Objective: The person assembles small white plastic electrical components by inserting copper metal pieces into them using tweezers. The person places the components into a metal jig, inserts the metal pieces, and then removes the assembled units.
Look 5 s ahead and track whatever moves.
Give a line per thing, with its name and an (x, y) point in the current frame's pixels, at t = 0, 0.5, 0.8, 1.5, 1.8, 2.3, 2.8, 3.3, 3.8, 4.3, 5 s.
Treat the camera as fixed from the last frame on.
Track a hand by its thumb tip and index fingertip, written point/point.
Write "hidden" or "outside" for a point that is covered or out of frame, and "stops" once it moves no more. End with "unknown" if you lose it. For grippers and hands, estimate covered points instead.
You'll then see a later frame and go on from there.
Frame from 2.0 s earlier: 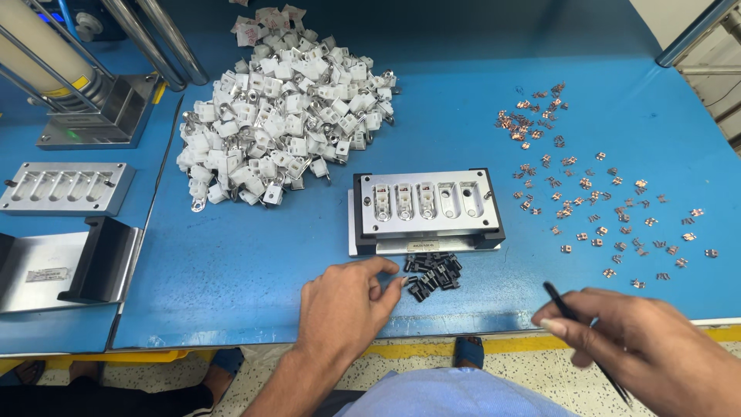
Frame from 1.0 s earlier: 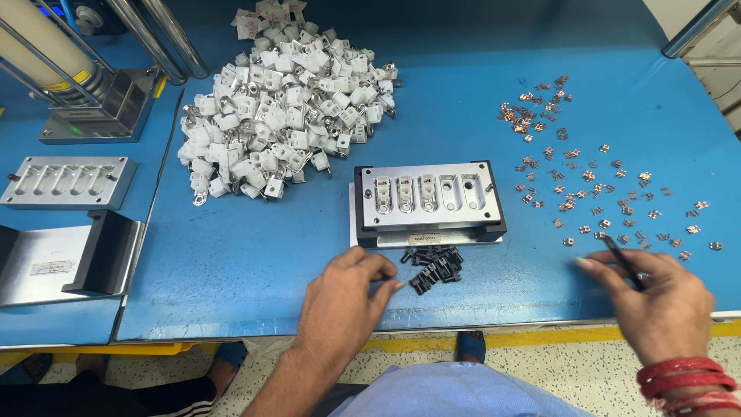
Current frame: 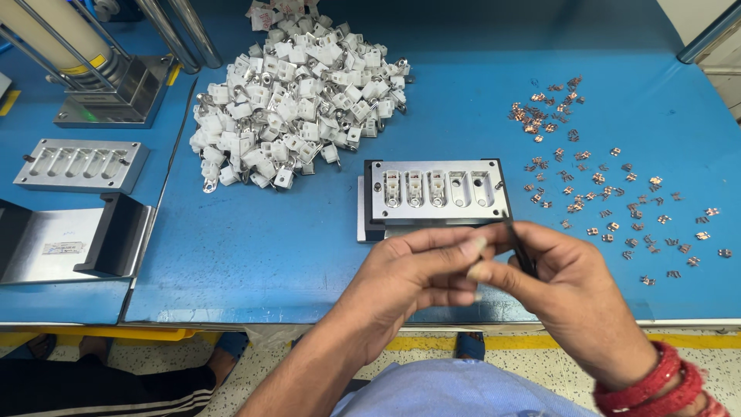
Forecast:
black tweezers: (519, 246) (488, 292) (493, 291) (493, 296) (493, 289) (504, 213) (526, 257) (538, 243) (521, 247) (507, 250) (592, 194)
white plastic component with metal tab: (284, 177) (284, 177) (296, 185) (314, 193) (326, 188) (439, 228) (434, 234) (432, 242) (435, 246) (429, 241) (482, 193)
left hand: (471, 245)/(481, 247) (300, 195)/(274, 177) (302, 198)/(279, 190) (322, 210)/(300, 186) (337, 202)/(328, 172) (456, 243)/(460, 207) (452, 245)/(447, 219) (453, 258)/(442, 232) (454, 265)/(451, 237) (442, 261)/(448, 233) (486, 210)/(507, 179)
right hand: (483, 271)/(471, 244) (457, 326)/(453, 299) (465, 326)/(462, 300) (466, 323)/(460, 305) (461, 305)/(453, 292) (471, 236)/(470, 220) (506, 271)/(506, 253) (512, 253)/(527, 238) (499, 265)/(508, 250) (490, 261)/(496, 249) (552, 206)/(565, 187)

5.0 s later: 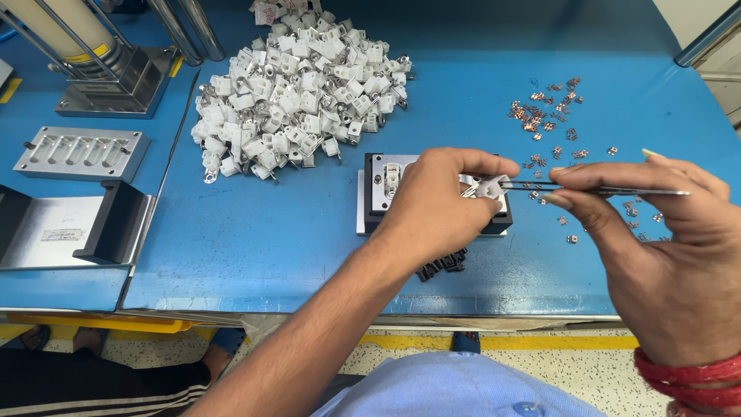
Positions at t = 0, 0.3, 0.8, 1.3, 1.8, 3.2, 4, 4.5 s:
black tweezers: (596, 189) (599, 190) (591, 210) (590, 259) (582, 263) (484, 236) (505, 233) (514, 238)
white plastic component with metal tab: (486, 188) (490, 192) (474, 198) (467, 175) (467, 176) (463, 185) stops
small black plastic pin: hidden hidden hidden hidden hidden hidden (424, 251) (440, 253)
left hand: (490, 205)/(511, 175) (499, 207)/(518, 177) (485, 213)/(486, 184) (478, 191)/(468, 165) (480, 191)/(466, 164) (407, 264)/(404, 257) (425, 264)/(427, 258) (446, 263)/(441, 257)
right hand: (556, 201)/(570, 182) (563, 203)/(574, 185) (560, 222)/(569, 200) (578, 273)/(580, 255) (571, 277)/(574, 260) (478, 251)/(475, 229) (504, 250)/(498, 229) (505, 254)/(504, 233)

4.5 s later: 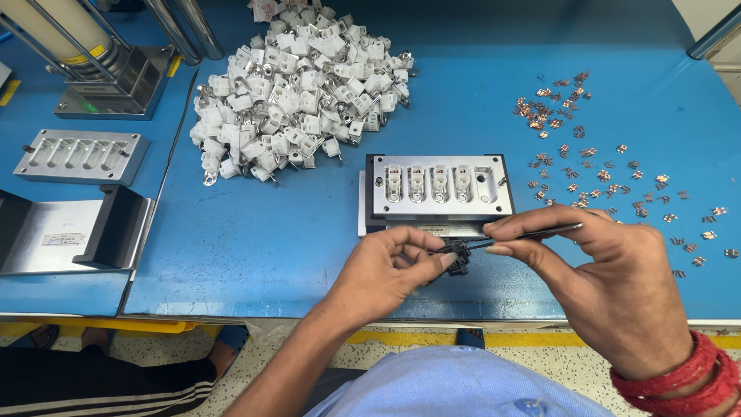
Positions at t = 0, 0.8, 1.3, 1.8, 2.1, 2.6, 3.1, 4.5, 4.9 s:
black tweezers: (515, 236) (620, 235) (676, 283) (530, 265) (524, 251) (516, 276) (513, 287) (524, 232) (518, 214)
white plastic component with metal tab: hidden hidden hidden hidden hidden hidden (307, 160) (415, 234) (452, 235)
small black plastic pin: (441, 251) hidden hidden hidden hidden hidden (470, 300) (470, 244) hidden
small copper clip: hidden hidden hidden hidden (470, 255) hidden hidden hidden (458, 227)
left hand: (447, 261)/(443, 255) (392, 234)/(406, 245) (395, 239)/(406, 248) (431, 252)/(439, 260) (457, 244)/(478, 265) (468, 286)/(460, 303) (325, 171)/(307, 157) (413, 194)/(429, 194) (456, 193)/(480, 207)
right hand: (506, 253)/(505, 232) (608, 251)/(591, 247) (632, 280)/(647, 283) (495, 276)/(494, 251) (489, 259)/(485, 233) (478, 298)/(475, 277) (475, 318)/(481, 301) (480, 260)/(484, 235) (486, 238)/(485, 220)

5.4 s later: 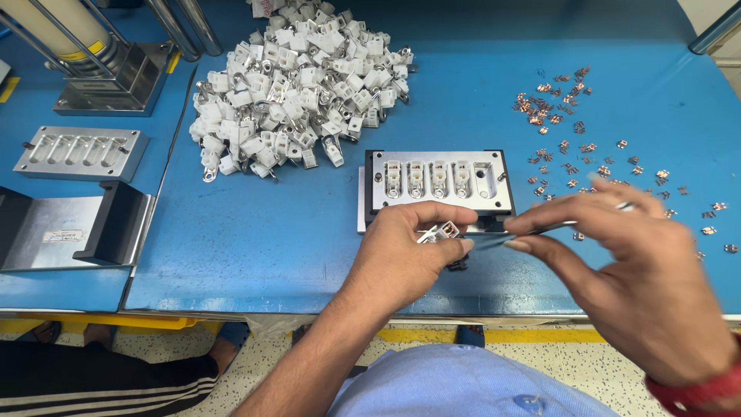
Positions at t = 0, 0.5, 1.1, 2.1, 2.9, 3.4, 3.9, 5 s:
black tweezers: (544, 228) (538, 235) (544, 230) (527, 164) (587, 269) (610, 247) (612, 256) outside
white plastic component with metal tab: (441, 234) (446, 238) (428, 241) (492, 180) (484, 172) stops
small copper clip: hidden hidden hidden hidden (578, 240) (578, 241) (533, 250) (533, 250)
left hand: (468, 248)/(472, 223) (476, 255)/(478, 231) (468, 264)/(464, 218) (495, 300)/(478, 270) (440, 294)/(411, 271) (426, 282)/(411, 260) (511, 229)/(492, 221) (553, 100)/(544, 100)
right hand: (522, 250)/(518, 232) (530, 246)/(528, 238) (536, 235)/(515, 214) (487, 194)/(507, 164) (545, 280)/(562, 268) (568, 254)/(589, 250) (575, 271)/(590, 265) (738, 229)/(728, 224)

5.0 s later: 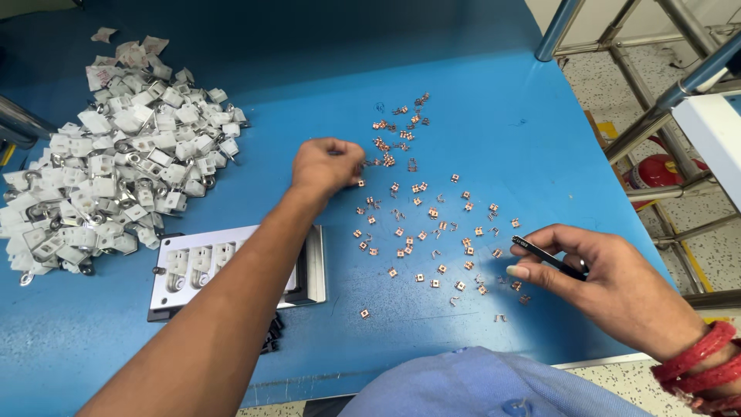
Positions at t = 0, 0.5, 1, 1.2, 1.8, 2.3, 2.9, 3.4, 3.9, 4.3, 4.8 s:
black tweezers: (550, 259) (539, 284) (523, 295) (531, 280) (501, 251) (496, 271) (450, 301) (445, 285) (454, 290) stops
bunch of copper clips: (359, 176) (311, 145) (340, 167) (356, 191) (425, 298) (423, 304) (370, 324) (370, 328) (378, 330) (374, 331) hidden
left hand: (361, 153)/(358, 152) (304, 142)/(317, 121) (332, 157)/(351, 139) (382, 195)/(403, 188) (437, 244)/(458, 269) (426, 267)/(455, 274) (385, 283)/(394, 283) (383, 282)/(396, 291) (394, 284)/(406, 295) (392, 290)/(402, 295) (408, 295)/(411, 297)
right hand: (519, 279)/(522, 269) (510, 300)/(517, 293) (493, 311)/(498, 302) (486, 295)/(486, 277) (461, 274)/(460, 253) (456, 292)/(461, 279) (427, 330)/(444, 323) (414, 321)/(416, 290) (422, 303)/(420, 284) (421, 307)/(425, 286) (423, 320)/(421, 292)

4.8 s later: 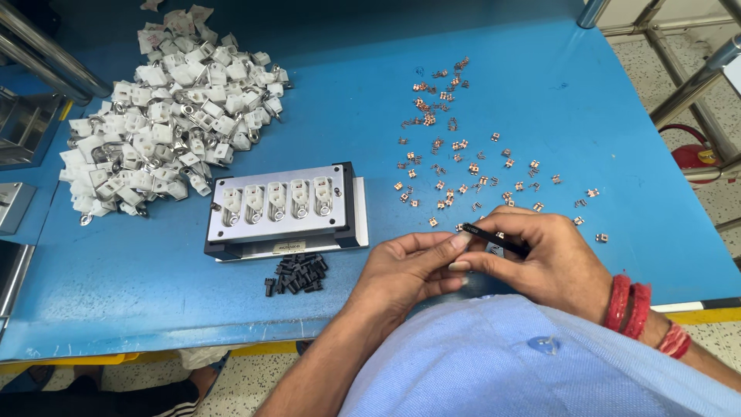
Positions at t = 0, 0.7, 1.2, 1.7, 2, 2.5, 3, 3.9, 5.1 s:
black tweezers: (496, 240) (500, 236) (515, 238) (497, 234) (466, 231) (464, 237) (480, 230) (493, 225) (487, 229)
bunch of copper clips: hidden hidden (387, 256) (431, 267) (411, 267) (421, 260) (430, 258) (433, 274) (430, 273)
left hand: (455, 239)/(454, 246) (428, 244)/(421, 238) (403, 258)/(407, 239) (446, 234)/(455, 240) (402, 240)/(417, 244) (416, 237)/(412, 232) (428, 228)/(427, 223) (444, 233)/(455, 246) (435, 230)/(452, 247)
right hand: (468, 263)/(466, 240) (464, 256)/(465, 236) (481, 256)/(486, 242) (468, 253)/(463, 238) (441, 246)/(443, 230) (433, 269)/(429, 239) (453, 253)/(445, 236) (456, 259)/(464, 241) (456, 249)/(455, 241)

